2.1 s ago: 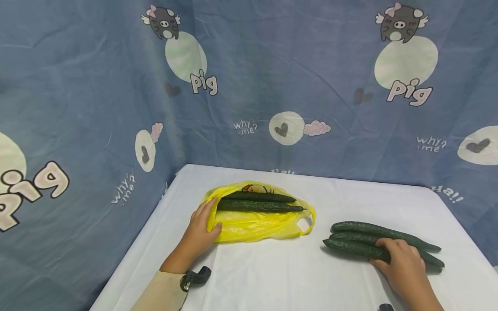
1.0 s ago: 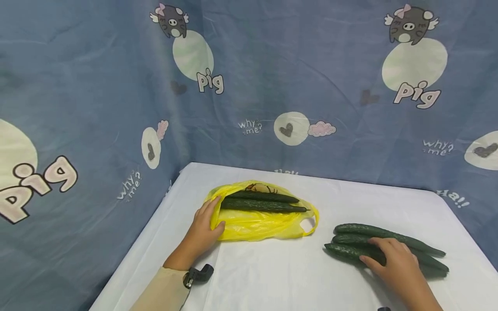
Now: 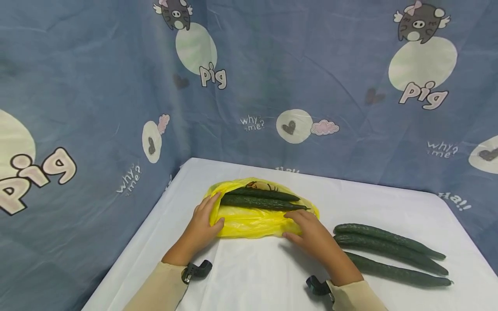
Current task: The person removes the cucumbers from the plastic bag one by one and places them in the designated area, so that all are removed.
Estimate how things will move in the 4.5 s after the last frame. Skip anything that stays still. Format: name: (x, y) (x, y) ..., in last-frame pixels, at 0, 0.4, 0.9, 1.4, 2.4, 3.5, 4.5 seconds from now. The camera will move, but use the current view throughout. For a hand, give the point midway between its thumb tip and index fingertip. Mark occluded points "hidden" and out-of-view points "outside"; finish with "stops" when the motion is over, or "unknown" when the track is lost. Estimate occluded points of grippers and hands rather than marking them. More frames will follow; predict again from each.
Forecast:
green cucumber with thin stem: (261, 203) (261, 203) (261, 203) (261, 203) (261, 204) (263, 208) (281, 223)
right hand: (275, 224) (260, 215) (249, 205) (237, 202) (236, 201) (237, 204) (256, 218)

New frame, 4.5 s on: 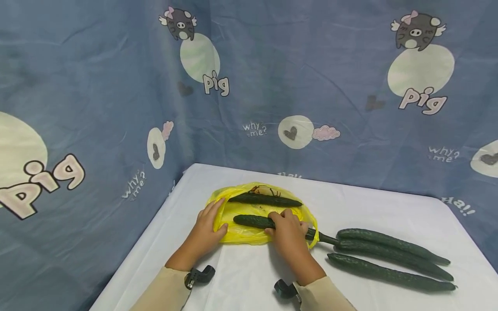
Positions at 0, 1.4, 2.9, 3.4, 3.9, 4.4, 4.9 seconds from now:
green cucumber with thin stem: (283, 227) (254, 236) (316, 272) (351, 285) (387, 287) (400, 285) (399, 286)
right hand: (259, 222) (236, 239) (291, 275) (320, 283) (352, 280) (366, 277) (366, 279)

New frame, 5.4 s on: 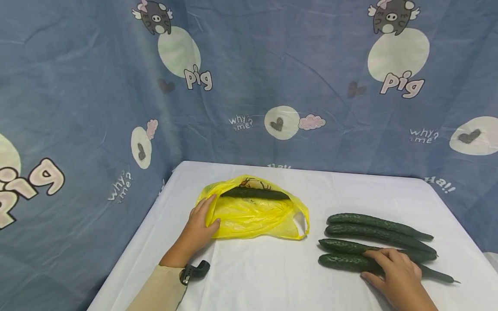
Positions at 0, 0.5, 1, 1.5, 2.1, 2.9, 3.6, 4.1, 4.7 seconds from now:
right hand: (353, 264) (347, 257) (321, 242) (304, 232) (279, 218) (247, 207) (234, 197) (232, 193) (235, 191)

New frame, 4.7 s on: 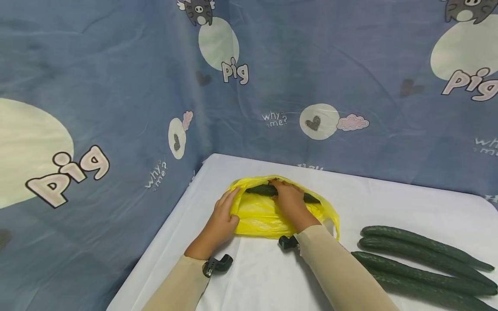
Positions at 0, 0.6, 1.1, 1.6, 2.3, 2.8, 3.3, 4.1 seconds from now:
green cucumber: (281, 193) (281, 195) (282, 200) (286, 208) (280, 211) (268, 220) (258, 240) (331, 275)
right hand: (263, 189) (263, 192) (263, 198) (270, 207) (268, 211) (260, 221) (258, 239) (318, 275)

